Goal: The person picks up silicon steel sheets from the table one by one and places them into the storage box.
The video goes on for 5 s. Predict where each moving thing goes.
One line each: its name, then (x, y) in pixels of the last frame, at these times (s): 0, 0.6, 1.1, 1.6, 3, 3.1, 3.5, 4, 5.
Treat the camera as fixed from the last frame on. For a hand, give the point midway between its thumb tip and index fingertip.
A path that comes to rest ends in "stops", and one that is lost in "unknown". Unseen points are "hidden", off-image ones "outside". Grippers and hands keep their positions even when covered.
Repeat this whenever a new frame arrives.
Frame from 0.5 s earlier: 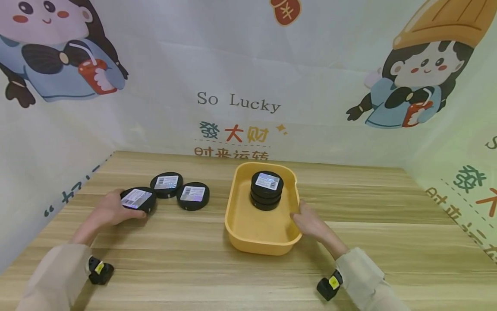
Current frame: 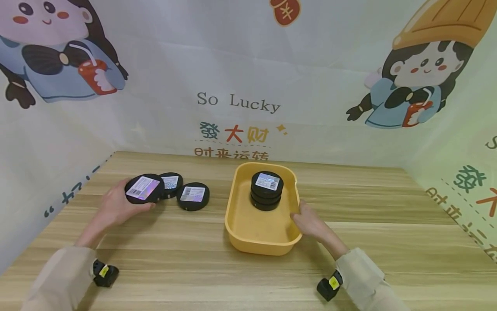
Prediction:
black round disc with label: (144, 189) (164, 187) (185, 187) (213, 193) (265, 210) (266, 211) (269, 216) (270, 223) (265, 226)
left hand: (145, 189) (162, 186) (182, 186) (208, 191) (257, 207) (258, 207) (260, 212) (260, 218) (249, 221)

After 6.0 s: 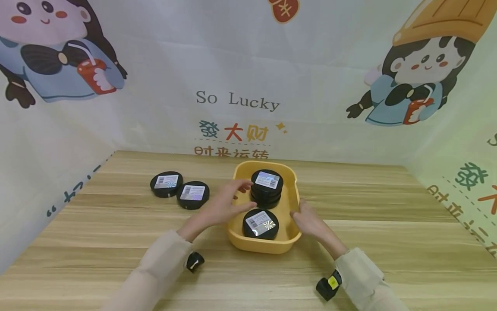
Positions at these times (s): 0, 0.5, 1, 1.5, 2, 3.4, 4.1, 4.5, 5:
black round disc with label: (193, 194) (193, 194) (193, 194) (193, 194) (193, 194) (197, 190) (198, 182) (202, 183) (213, 188)
left hand: (247, 191) (203, 180) (188, 193) (190, 201) (189, 194) (193, 188) (195, 181) (200, 181) (209, 184)

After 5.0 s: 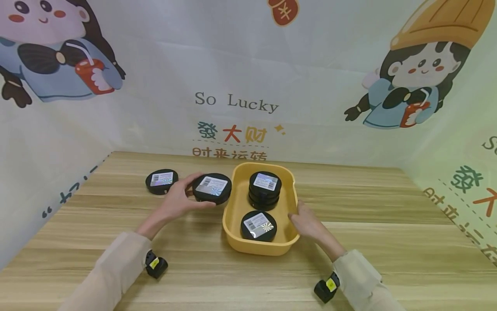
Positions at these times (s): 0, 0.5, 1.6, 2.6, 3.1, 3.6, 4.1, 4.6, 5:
black round disc with label: (212, 189) (225, 194) (250, 203) (258, 219) (260, 220) (260, 221) stops
left hand: (207, 185) (219, 191) (242, 198) (250, 213) (250, 212) (249, 214) (251, 217) stops

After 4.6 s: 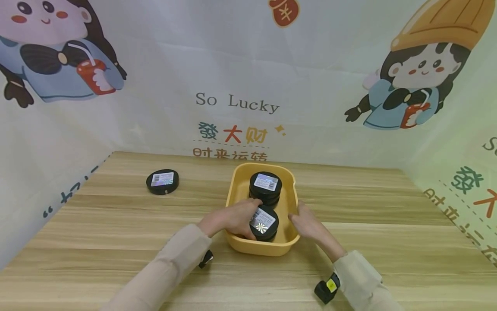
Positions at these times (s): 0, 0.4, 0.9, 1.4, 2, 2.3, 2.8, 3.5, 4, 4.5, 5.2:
left hand: (253, 217) (253, 217) (254, 214) (238, 193) (200, 185) (182, 185) (163, 181) (159, 183) (156, 181) (158, 186) (164, 183)

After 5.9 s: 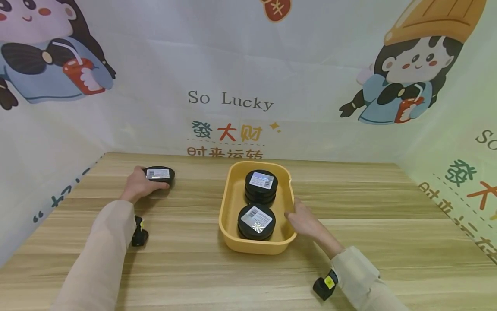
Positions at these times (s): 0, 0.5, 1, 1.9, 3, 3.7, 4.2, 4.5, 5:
black round disc with label: (159, 176) (163, 169) (173, 167) (201, 176) (243, 203) (253, 213) (254, 216) stops
left hand: (157, 176) (162, 169) (173, 168) (199, 175) (235, 199) (245, 209) stops

